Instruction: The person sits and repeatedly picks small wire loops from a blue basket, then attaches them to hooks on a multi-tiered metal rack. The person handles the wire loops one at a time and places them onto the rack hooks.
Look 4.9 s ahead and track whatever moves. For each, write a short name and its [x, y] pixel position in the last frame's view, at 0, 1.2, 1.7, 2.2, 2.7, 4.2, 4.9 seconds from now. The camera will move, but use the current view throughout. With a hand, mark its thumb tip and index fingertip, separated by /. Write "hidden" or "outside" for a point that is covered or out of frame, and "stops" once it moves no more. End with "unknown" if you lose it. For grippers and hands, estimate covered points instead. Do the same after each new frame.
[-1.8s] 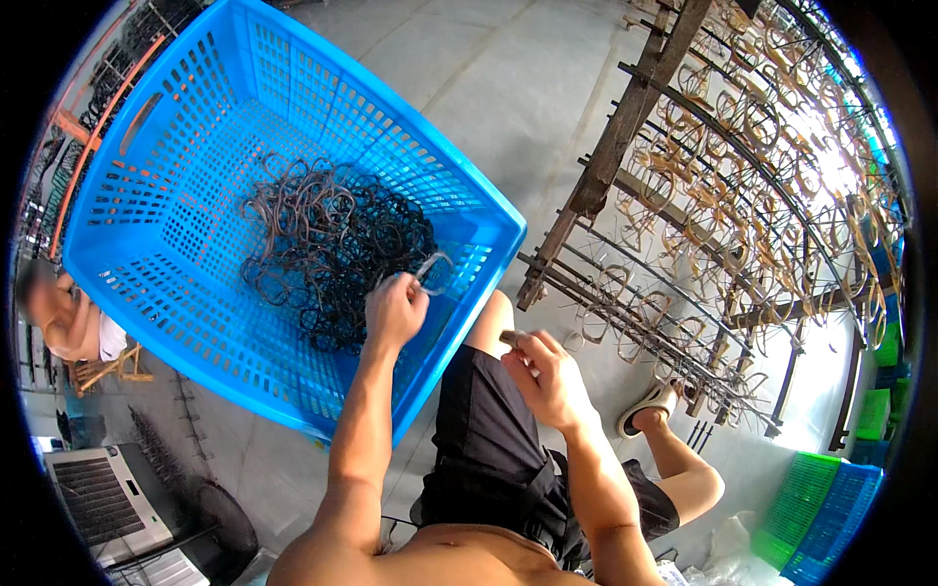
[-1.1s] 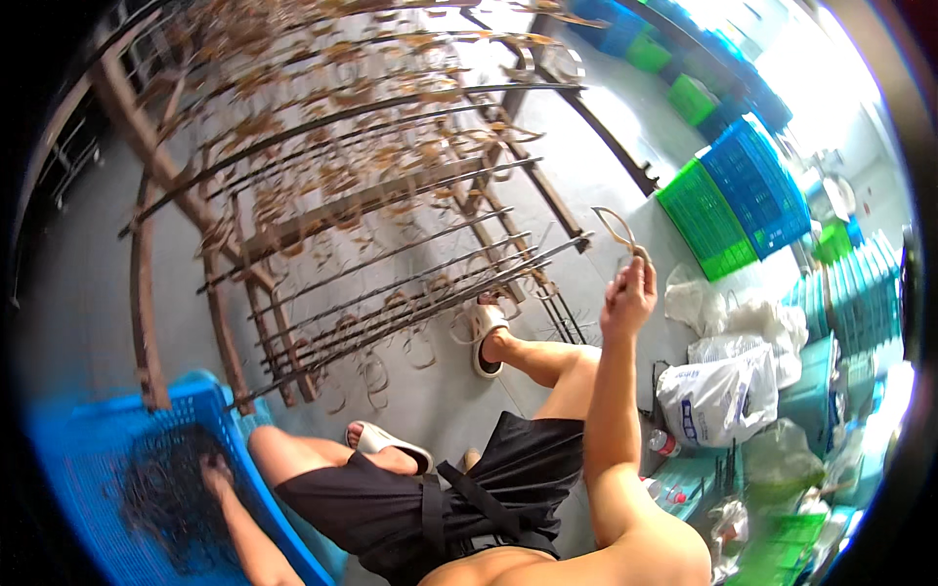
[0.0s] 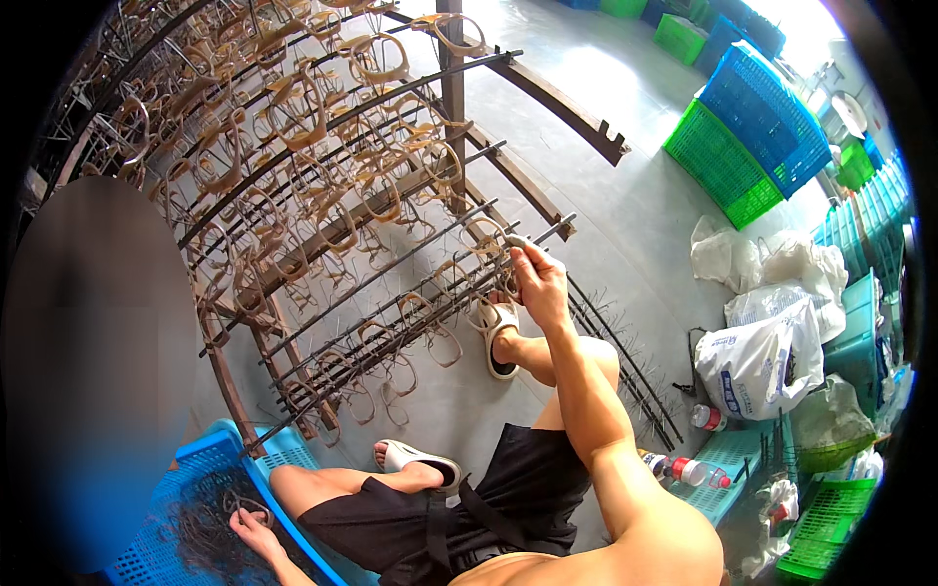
tan eyeglass frame: [252, 513] [233, 503] [258, 499] [397, 506] [387, 400] [454, 273] [447, 277]
tan eyeglass frame: hidden hidden [299, 524] [325, 520] [423, 469] [396, 454] [396, 451]
left hand: [238, 510]/[235, 506] [224, 526]/[228, 517] [246, 532]/[249, 517] [369, 505]/[377, 499] [426, 462]/[416, 440] [386, 478]/[378, 472] [373, 490]/[377, 480]
right hand: [514, 252]/[508, 243] [511, 249]/[505, 240] [524, 237]/[514, 235] [481, 304]/[493, 261] [423, 417]/[413, 413] [477, 272]/[464, 273] [465, 280]/[464, 269]

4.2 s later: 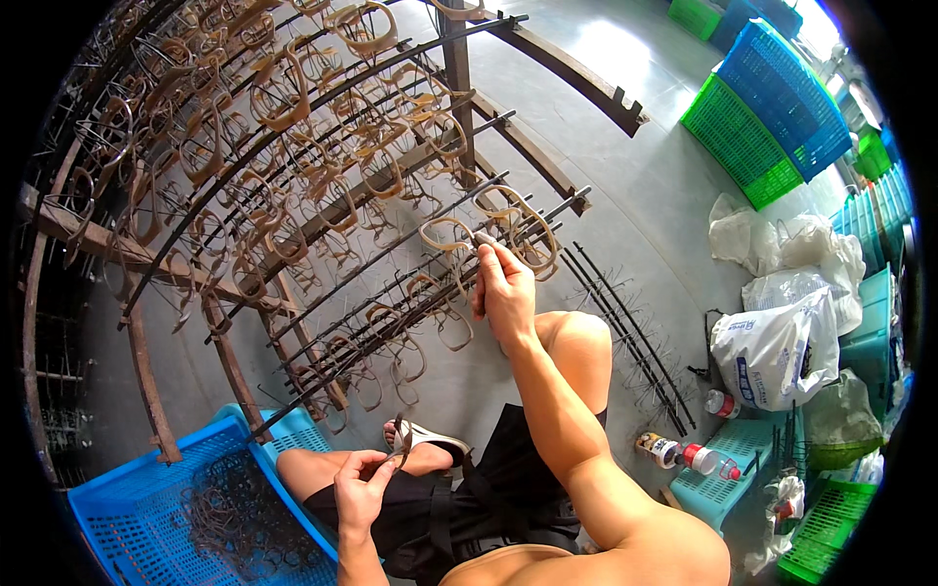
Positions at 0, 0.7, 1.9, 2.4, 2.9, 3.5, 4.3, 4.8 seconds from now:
tan eyeglass frame: [400, 439] [401, 436] [401, 292] [398, 296] [405, 294] [431, 280] [396, 312] [396, 312]
tan eyeglass frame: hidden hidden hidden hidden [253, 492] [269, 516] [303, 469] [362, 328]
brown eyeglass frame: hidden hidden hidden hidden hidden hidden [329, 514] [361, 488]
left hand: [390, 464]/[383, 457] [376, 477]/[381, 466] [279, 493]/[267, 497] [276, 487]/[266, 480] [258, 499]/[261, 504] [249, 525]/[243, 508] [326, 512]/[318, 505] [358, 503]/[346, 493]
right hand: [483, 250]/[470, 251] [471, 259]/[471, 246] [428, 291]/[421, 282] [414, 303]/[412, 284] [421, 295]/[417, 289] [431, 276]/[431, 272] [346, 486]/[331, 465] [376, 330]/[372, 323]

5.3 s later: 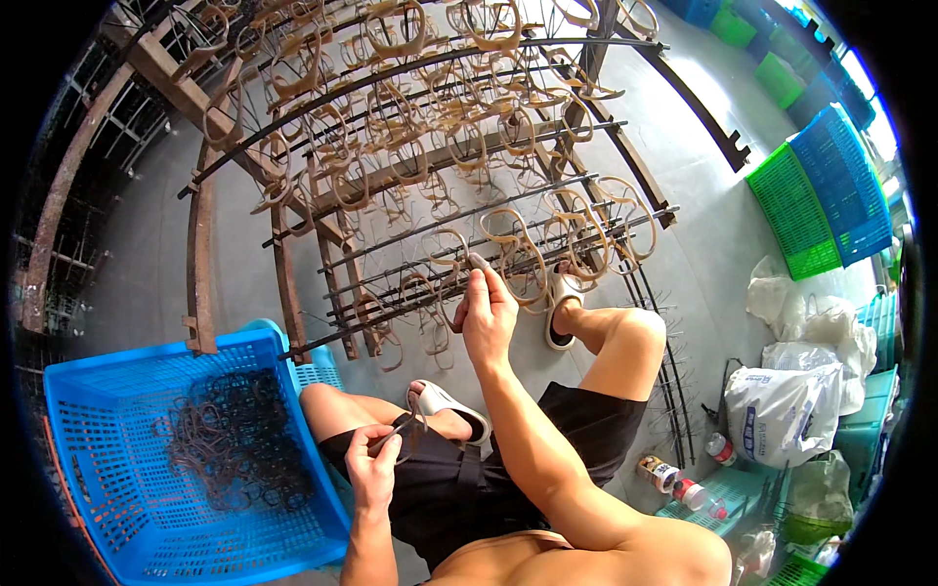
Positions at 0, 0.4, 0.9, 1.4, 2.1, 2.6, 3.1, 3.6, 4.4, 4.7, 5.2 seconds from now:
tan eyeglass frame: [454, 274] [433, 279] [441, 276] [449, 276] stops
brown eyeglass frame: [407, 435] [397, 430] [385, 414] [356, 406] [519, 319] [525, 325] [491, 345] [454, 347] [402, 304] [406, 301] [393, 306]
left hand: [396, 438]/[388, 432] [392, 434]/[386, 427] [367, 425]/[358, 420] [344, 422]/[332, 417] [456, 316]/[449, 299] [445, 311]/[449, 300] [441, 300]/[444, 296] [442, 400]/[445, 376] [325, 344]/[321, 337] stops
right hand: [475, 272]/[464, 263] [447, 288]/[449, 270] [456, 276]/[461, 254] [467, 311]/[480, 283] [558, 325]/[548, 314] [545, 337]/[538, 325] [513, 357]/[506, 338] [482, 371]/[481, 353] [423, 319]/[428, 299] [424, 310]/[430, 290] [418, 308]/[410, 309]

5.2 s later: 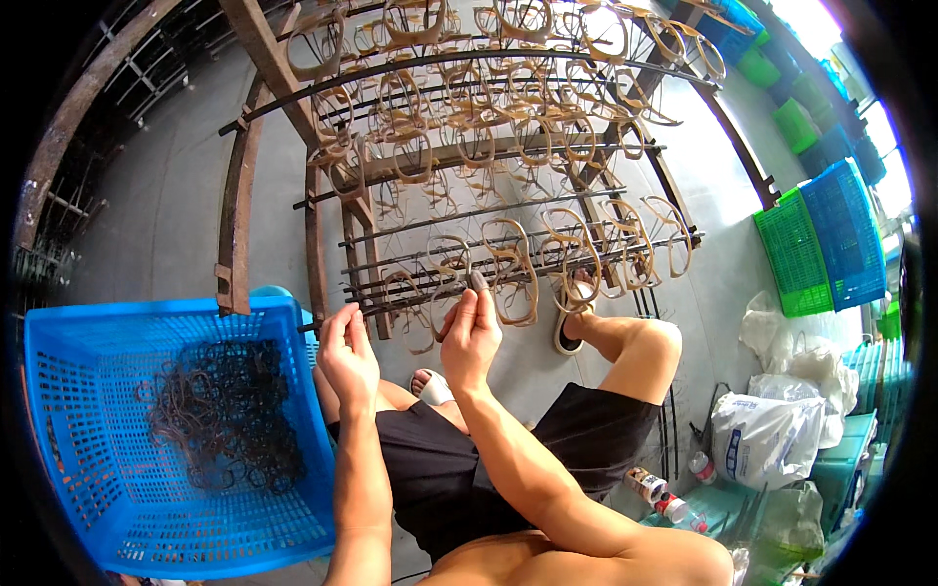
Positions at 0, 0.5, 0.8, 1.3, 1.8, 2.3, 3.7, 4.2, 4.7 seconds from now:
brown eyeglass frame: [450, 286] [440, 283] [431, 283] [443, 282] [423, 281] [442, 283] [446, 289] stops
brown eyeglass frame: hidden hidden hidden hidden hidden [281, 389] [277, 404] [384, 298] [382, 295]
left hand: [355, 315]/[354, 309] [356, 315]/[355, 308] [360, 314]/[358, 308] [354, 322]/[341, 306] [294, 409]/[279, 403] [289, 393]/[279, 386] [321, 443]/[306, 437] [293, 424]/[272, 410] [295, 426]/[284, 412]
right hand: [468, 292]/[457, 292] [452, 289]/[450, 274] [442, 290]/[451, 267] [460, 288]/[463, 267] [449, 283]/[451, 267] [459, 272]/[451, 272] [296, 395]/[292, 385] [402, 307]/[401, 293] [395, 298]/[399, 282]

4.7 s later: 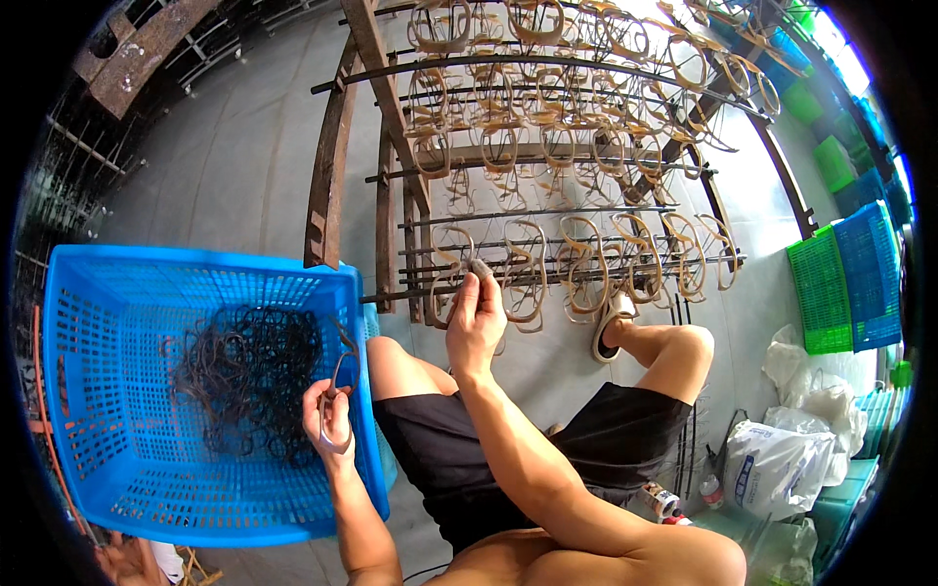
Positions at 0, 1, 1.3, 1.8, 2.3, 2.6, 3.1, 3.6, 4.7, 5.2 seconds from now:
tan eyeglass frame: [585, 264] [585, 264] [585, 264] [585, 264] [585, 264] [585, 264] [589, 316] [581, 327] hidden hidden
brown eyeglass frame: [525, 274] [525, 274] [525, 274] [525, 274] [525, 274] [525, 274] [530, 324] [518, 328] hidden hidden
brown eyeglass frame: [451, 275] [440, 276] [450, 276] [467, 334] [459, 334] [459, 334] [451, 334] hidden hidden hidden
brown eyeglass frame: [339, 388] [327, 379] [324, 383] [331, 410] [409, 404] [371, 379] [340, 339] [324, 315] hidden hidden
brown eyeglass frame: hidden hidden hidden [354, 365] [661, 315] [658, 342] [709, 278] [736, 239] hidden hidden
left hand: [340, 397]/[330, 382] [323, 388]/[317, 383] [322, 391]/[320, 388] [330, 411]/[325, 398] [437, 373]/[432, 362] [406, 354]/[408, 330] [349, 307]/[342, 287] [336, 294]/[342, 319] unknown
right hand: [467, 279]/[470, 265] [444, 279]/[451, 260] [456, 278]/[459, 267] [469, 369]/[475, 357] [667, 348]/[667, 321] [656, 345]/[649, 330] [719, 277]/[730, 255] [715, 278]/[729, 267] unknown

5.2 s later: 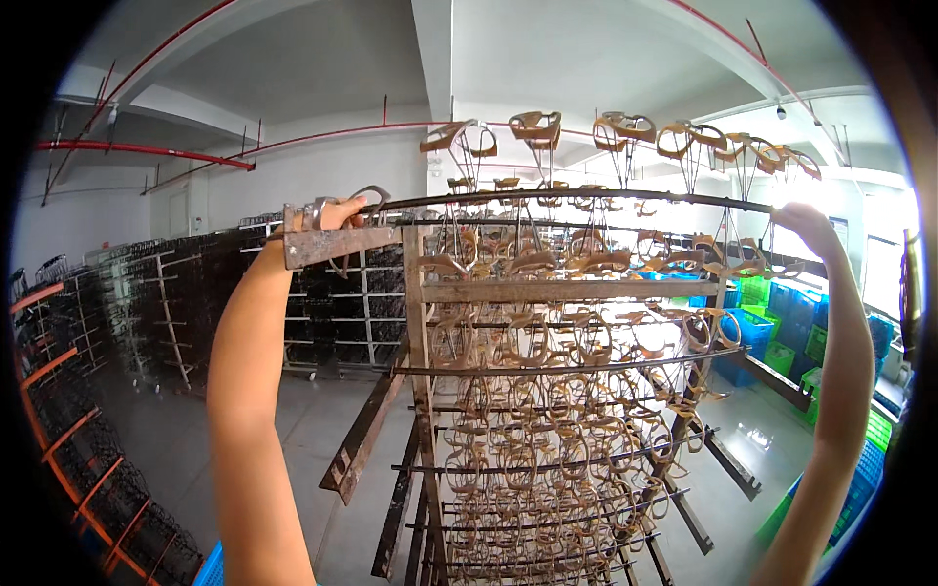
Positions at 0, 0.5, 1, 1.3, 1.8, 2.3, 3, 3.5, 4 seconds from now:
brown eyeglass frame: [340, 223] [397, 387] [480, 549] outside outside outside stops
black metal rod with hooks: [579, 192] [573, 199] [611, 228] [617, 228] hidden hidden hidden hidden hidden
left hand: [367, 194]/[358, 226] [176, 267]/[179, 261] unknown
right hand: [777, 213]/[780, 216] [703, 212]/[714, 211] [701, 238]/[705, 235] [730, 425]/[732, 414] outside outside outside outside outside

